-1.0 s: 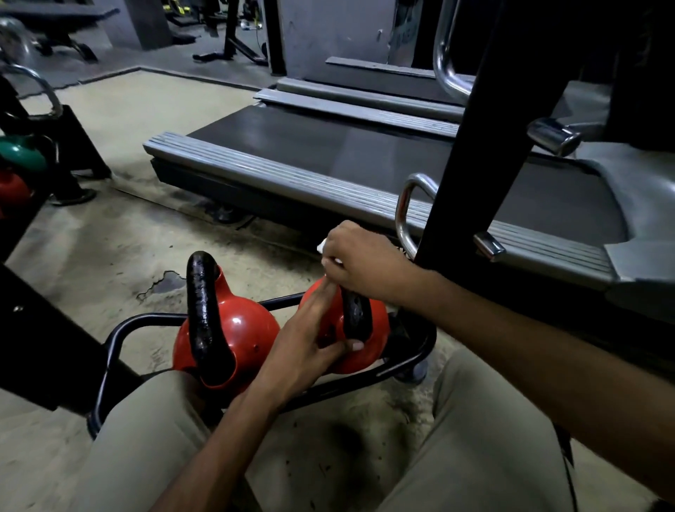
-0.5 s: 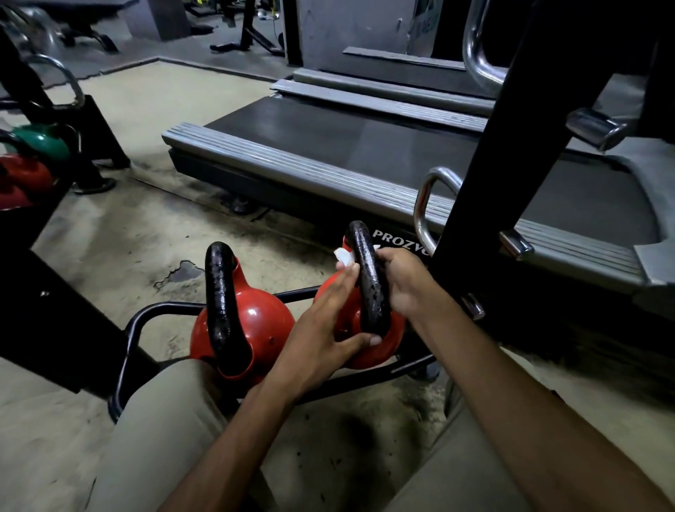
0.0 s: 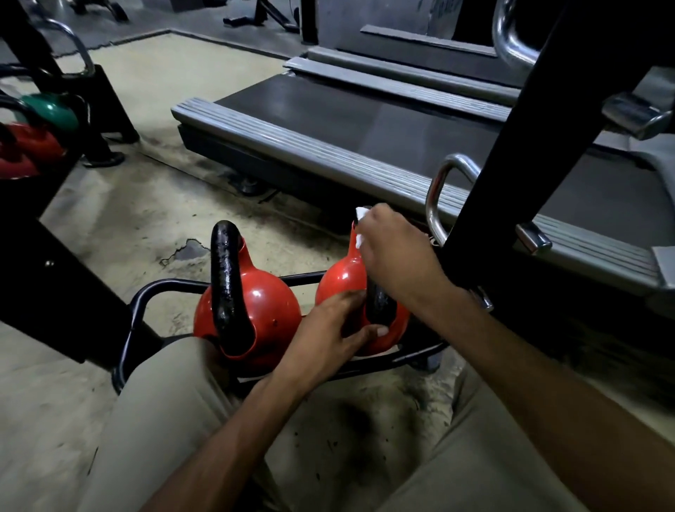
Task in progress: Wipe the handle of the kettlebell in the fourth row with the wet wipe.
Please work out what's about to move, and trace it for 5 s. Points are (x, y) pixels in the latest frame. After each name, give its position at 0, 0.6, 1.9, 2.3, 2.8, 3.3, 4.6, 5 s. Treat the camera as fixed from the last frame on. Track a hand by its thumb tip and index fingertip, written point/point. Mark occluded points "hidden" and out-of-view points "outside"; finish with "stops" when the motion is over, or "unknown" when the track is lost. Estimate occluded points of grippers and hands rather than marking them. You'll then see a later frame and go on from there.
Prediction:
white wet wipe: (361, 224) (354, 246) (395, 263) (377, 264) (356, 266) (372, 257) (373, 278) (359, 290)
left hand: (386, 326)/(381, 292) (384, 327)/(380, 298) (380, 332)/(379, 293) (381, 331)/(377, 304) (381, 333)/(376, 299) (380, 332)/(376, 298) (380, 331)/(378, 307) (374, 331)/(373, 311)
right hand: (363, 235)/(361, 233) (383, 259)/(359, 255) (392, 266)/(385, 263) (349, 277)/(356, 277) (382, 266)/(364, 269) (384, 274)/(371, 266) (379, 290)/(373, 287) (369, 306)/(369, 303)

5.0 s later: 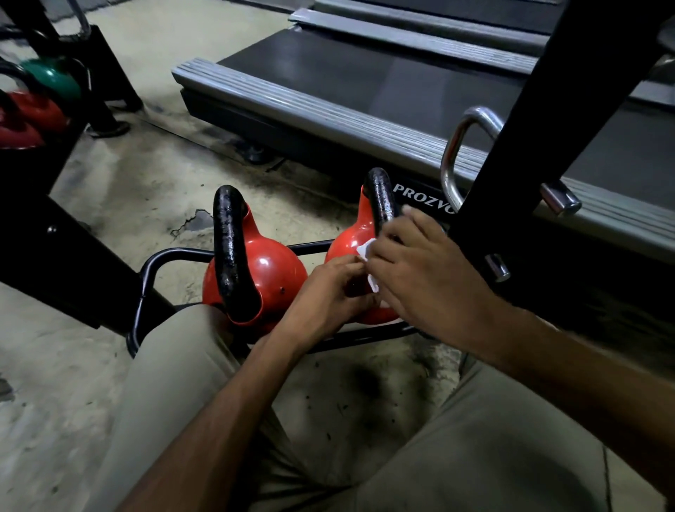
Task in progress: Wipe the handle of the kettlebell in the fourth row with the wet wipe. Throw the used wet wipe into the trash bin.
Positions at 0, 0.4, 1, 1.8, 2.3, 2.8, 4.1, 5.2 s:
white wet wipe: (367, 257) (402, 258) (378, 277) (398, 285) (408, 254) (368, 214) (403, 249) hidden
left hand: (383, 298)/(382, 279) (388, 300)/(384, 266) (381, 296)/(382, 264) (386, 306)/(368, 244) (387, 300)/(375, 248) (385, 302)/(371, 246) (383, 302)/(376, 250) unknown
right hand: (378, 273)/(378, 270) (404, 251)/(386, 246) (388, 280)/(385, 283) (407, 281)/(403, 284) (404, 251)/(390, 248) (395, 217)/(386, 215) (411, 261)/(401, 249) unknown

